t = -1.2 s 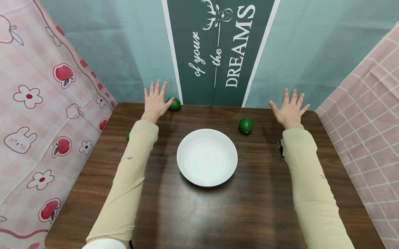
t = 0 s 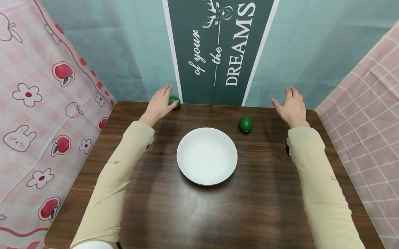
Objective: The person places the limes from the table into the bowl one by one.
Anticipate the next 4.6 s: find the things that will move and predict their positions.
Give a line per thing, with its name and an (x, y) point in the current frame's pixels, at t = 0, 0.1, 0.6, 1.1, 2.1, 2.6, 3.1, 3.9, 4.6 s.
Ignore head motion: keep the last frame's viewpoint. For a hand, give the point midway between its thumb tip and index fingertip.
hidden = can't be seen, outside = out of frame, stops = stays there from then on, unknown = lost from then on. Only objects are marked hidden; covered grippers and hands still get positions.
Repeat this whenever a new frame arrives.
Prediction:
left hand: (177, 93) (178, 93) (177, 96) (180, 101) (184, 122) (184, 128) (182, 131) (182, 137) (183, 141)
right hand: (287, 91) (286, 92) (281, 94) (279, 98) (273, 107) (277, 113) (284, 119) (295, 132) (301, 139)

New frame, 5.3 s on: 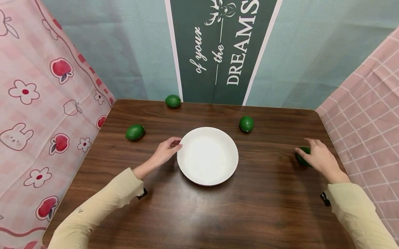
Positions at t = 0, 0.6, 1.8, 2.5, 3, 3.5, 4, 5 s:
green lime: (304, 156) (305, 155) (304, 153) (304, 154) (310, 151) (316, 143) (314, 137) (303, 129)
right hand: (307, 144) (311, 148) (311, 149) (311, 150) (316, 147) (322, 140) (320, 132) (309, 123)

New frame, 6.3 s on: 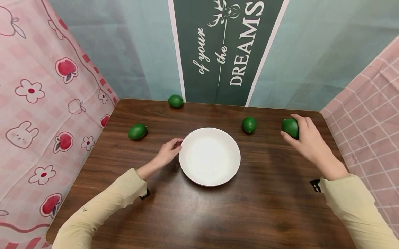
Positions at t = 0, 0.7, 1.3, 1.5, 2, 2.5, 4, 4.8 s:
green lime: (291, 128) (278, 122) (267, 127) (263, 128) (256, 129) (248, 129) (227, 141) (219, 150)
right hand: (295, 123) (280, 118) (269, 124) (265, 125) (257, 126) (249, 127) (227, 140) (219, 150)

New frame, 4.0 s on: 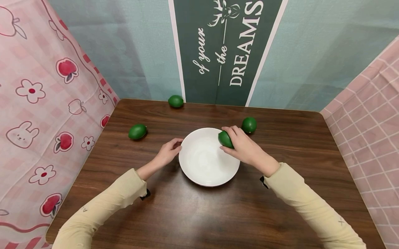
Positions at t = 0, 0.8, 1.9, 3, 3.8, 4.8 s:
green lime: (226, 140) (219, 149) (215, 160) stops
right hand: (226, 139) (219, 150) (216, 158) (221, 146) (230, 133) (244, 123)

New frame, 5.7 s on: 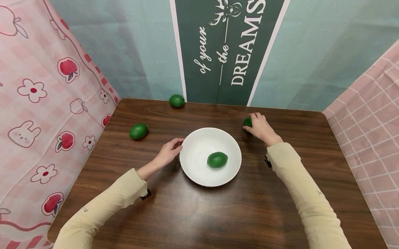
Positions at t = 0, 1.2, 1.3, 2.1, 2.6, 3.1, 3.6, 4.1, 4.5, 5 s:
green lime: (250, 124) (250, 123) (250, 123) (250, 124) (250, 125) (254, 124) (256, 119) (258, 116) (258, 115) (254, 114)
right hand: (252, 121) (252, 120) (253, 120) (253, 122) (252, 122) (256, 121) (257, 117) (259, 113) (259, 112) (254, 112)

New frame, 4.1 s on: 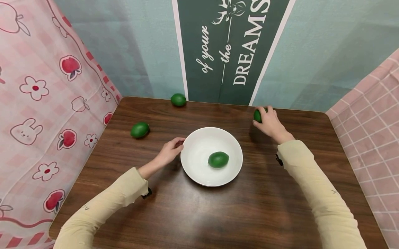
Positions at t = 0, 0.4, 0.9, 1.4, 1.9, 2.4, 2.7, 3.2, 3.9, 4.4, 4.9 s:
green lime: (260, 117) (260, 116) (257, 115) (252, 116) (248, 118) (241, 120) (236, 121) (229, 123) (217, 127) (210, 134) (206, 141)
right hand: (261, 114) (261, 113) (257, 113) (252, 114) (247, 117) (239, 121) (234, 122) (226, 124) (215, 130) (207, 137) (204, 146)

